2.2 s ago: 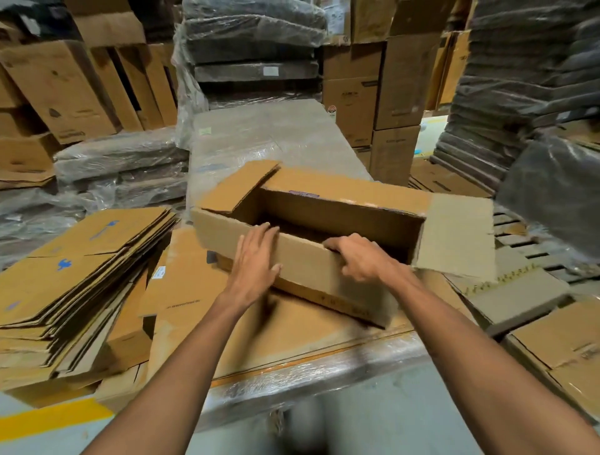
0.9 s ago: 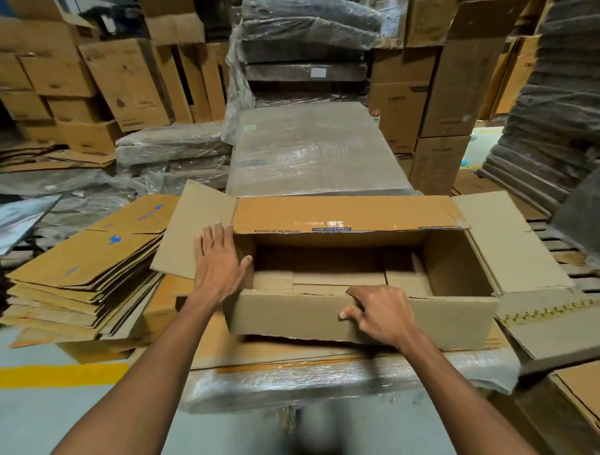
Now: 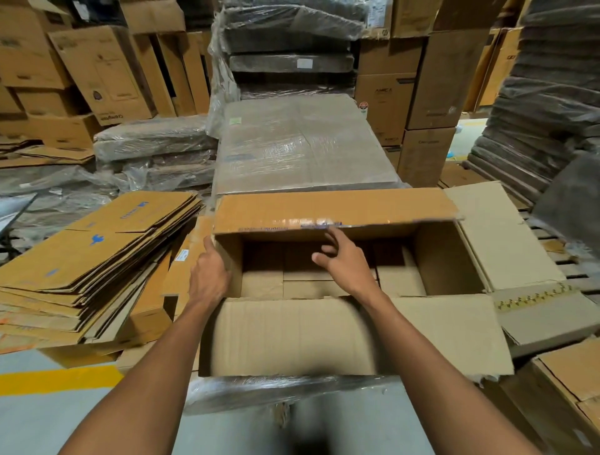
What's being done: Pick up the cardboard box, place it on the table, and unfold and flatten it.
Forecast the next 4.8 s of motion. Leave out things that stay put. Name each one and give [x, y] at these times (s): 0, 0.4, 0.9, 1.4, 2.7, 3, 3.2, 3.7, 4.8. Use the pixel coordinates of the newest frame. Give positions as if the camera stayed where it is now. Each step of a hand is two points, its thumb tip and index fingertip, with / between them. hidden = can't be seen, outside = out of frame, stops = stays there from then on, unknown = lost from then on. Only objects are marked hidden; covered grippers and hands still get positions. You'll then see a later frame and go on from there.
brown cardboard box with boAt logo: [347, 274] [343, 260] [338, 265] [341, 257] hidden [328, 248] [321, 248] [323, 248] [322, 253]
right hand: [313, 255]/[327, 225] [332, 209]/[336, 171] [345, 203]/[338, 193] [345, 213]/[337, 183] unknown

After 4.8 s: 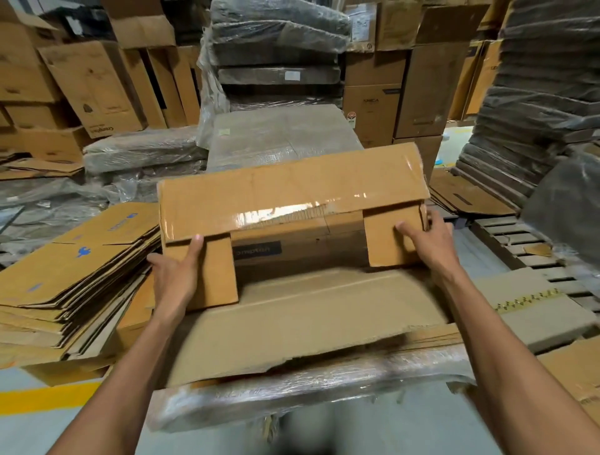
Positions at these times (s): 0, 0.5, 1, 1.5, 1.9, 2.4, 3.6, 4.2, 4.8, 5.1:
brown cardboard box with boAt logo: [300, 263] [302, 283] [303, 281] [301, 265] [301, 270] [299, 268] [306, 262] [306, 259] [303, 253] [291, 253]
left hand: [197, 236]/[149, 252] [248, 276]/[184, 262] [245, 292]/[197, 277] [246, 296]/[185, 265] [246, 297]/[186, 266] [246, 295]/[185, 263] [247, 288]/[188, 255] [248, 282]/[192, 249] [209, 263]/[183, 235] [173, 265]/[183, 242]
right hand: [399, 222]/[420, 209] [391, 268]/[420, 241] [315, 275]/[326, 247] [312, 215]/[312, 171] [323, 204]/[308, 187] [318, 210]/[306, 185] [407, 257]/[417, 228] [418, 262]/[407, 240] [318, 329]/[332, 311] [344, 336]/[345, 314]

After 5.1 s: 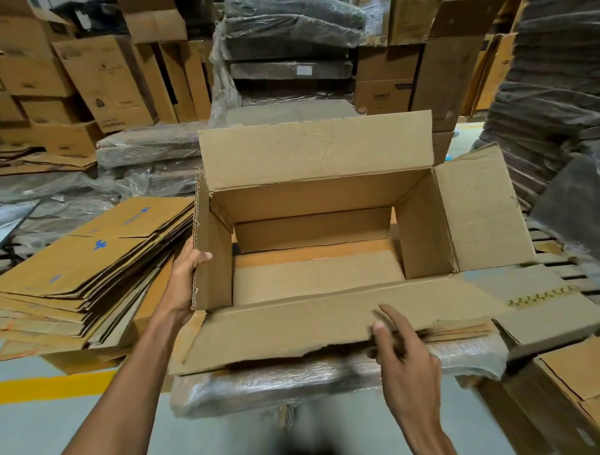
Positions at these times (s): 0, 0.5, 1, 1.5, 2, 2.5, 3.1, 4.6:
brown cardboard box with boAt logo: [323, 244] [324, 233] [314, 240] [331, 256] [337, 220] [335, 180] [362, 233] [314, 275]
left hand: [209, 255]/[216, 233] [203, 236]/[210, 233] [297, 234]/[302, 234] [293, 210]/[321, 225] [306, 268]/[301, 264] [315, 166]/[310, 171] [262, 232]/[266, 220] [224, 327]/[223, 326]
right hand: [378, 324]/[377, 303] [370, 261]/[366, 278] [310, 153]/[342, 180] [357, 168]/[362, 181] [381, 125]/[381, 128] [362, 255]/[345, 265] [393, 271]/[388, 281] [403, 312]/[395, 316]

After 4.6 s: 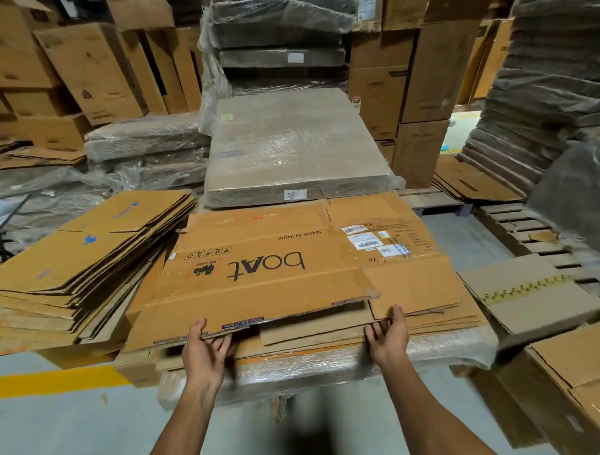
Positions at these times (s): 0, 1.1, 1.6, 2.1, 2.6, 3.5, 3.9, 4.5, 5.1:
brown cardboard box with boAt logo: [300, 267] [287, 265] [278, 274] [320, 297] stops
orange-brown cardboard box with printed tape: [558, 389] [558, 389] [558, 389] [558, 389] [558, 389] outside outside [531, 129] [322, 224]
left hand: [208, 322]/[208, 320] [238, 330]/[239, 336] [267, 326]/[272, 336] [431, 324]/[433, 329] [571, 339]/[572, 344] [588, 338]/[571, 325] outside/[595, 278] [456, 166]/[421, 159] [275, 259]/[245, 258]
right hand: [391, 304]/[383, 307] [376, 315]/[375, 317] [394, 337]/[385, 336] [525, 372]/[520, 363] outside outside outside [564, 205]/[596, 206] [386, 246]/[405, 227]

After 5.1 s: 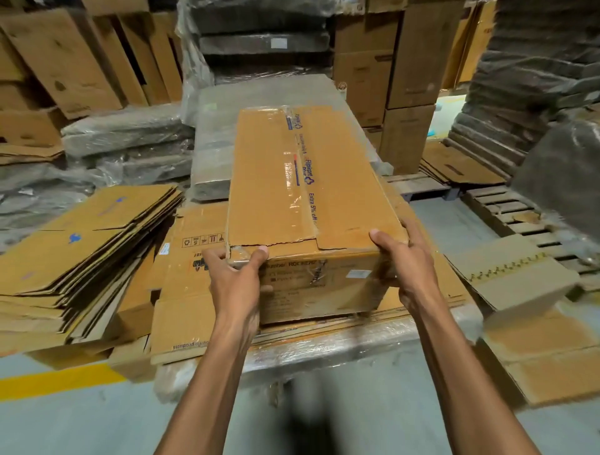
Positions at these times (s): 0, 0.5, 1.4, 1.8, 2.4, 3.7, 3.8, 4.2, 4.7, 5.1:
orange-brown cardboard box with printed tape: [309, 211] [323, 236] [324, 211] [325, 196] [292, 181] [297, 231] [298, 232] [299, 230] [307, 234] [305, 233]
left hand: [264, 248]/[233, 248] [294, 293]/[248, 274] [358, 186]/[335, 142] [350, 168]/[325, 119] [284, 235]/[263, 240] [290, 238]/[282, 218] [291, 236]/[282, 216] [298, 234]/[294, 219] [317, 238]/[296, 225] [337, 248]/[318, 230]
right hand: [373, 230]/[392, 211] [411, 317]/[405, 316] [329, 261]/[333, 262] [309, 225]/[343, 236] [326, 161]/[320, 93] [300, 242]/[300, 221] [294, 235]/[295, 215] [298, 234]/[298, 215] [306, 219]/[310, 210] [323, 186]/[321, 191]

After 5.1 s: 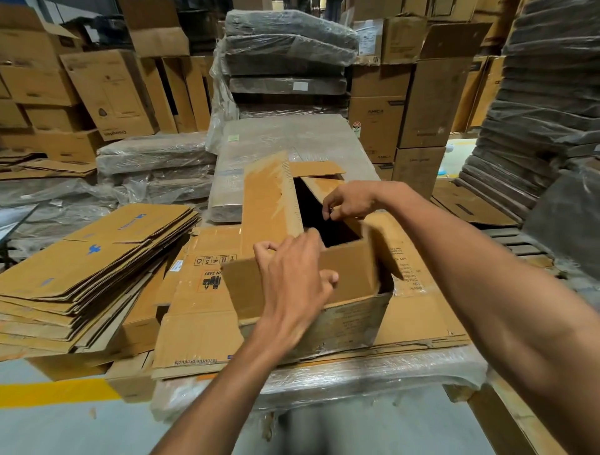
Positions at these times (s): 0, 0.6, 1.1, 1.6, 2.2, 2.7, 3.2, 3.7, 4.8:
orange-brown cardboard box with printed tape: [311, 258] [320, 265] [308, 255] [310, 253] [304, 257] [305, 260] [307, 264] [314, 256] [345, 266]
left hand: [339, 273]/[323, 255] [359, 391]/[341, 303] [332, 329]/[309, 280] [340, 303]/[324, 280] [233, 264]/[202, 254] [256, 307]/[235, 279] [281, 309]/[265, 283] [264, 286]/[266, 267] [324, 303]/[302, 294]
right hand: [331, 217]/[329, 221] [312, 263]/[311, 241] [333, 327]/[324, 271] [332, 331]/[325, 273] [330, 333]/[325, 270] [330, 338]/[324, 273] [245, 275]/[251, 277] [287, 275]/[285, 261] [336, 309]/[343, 308]

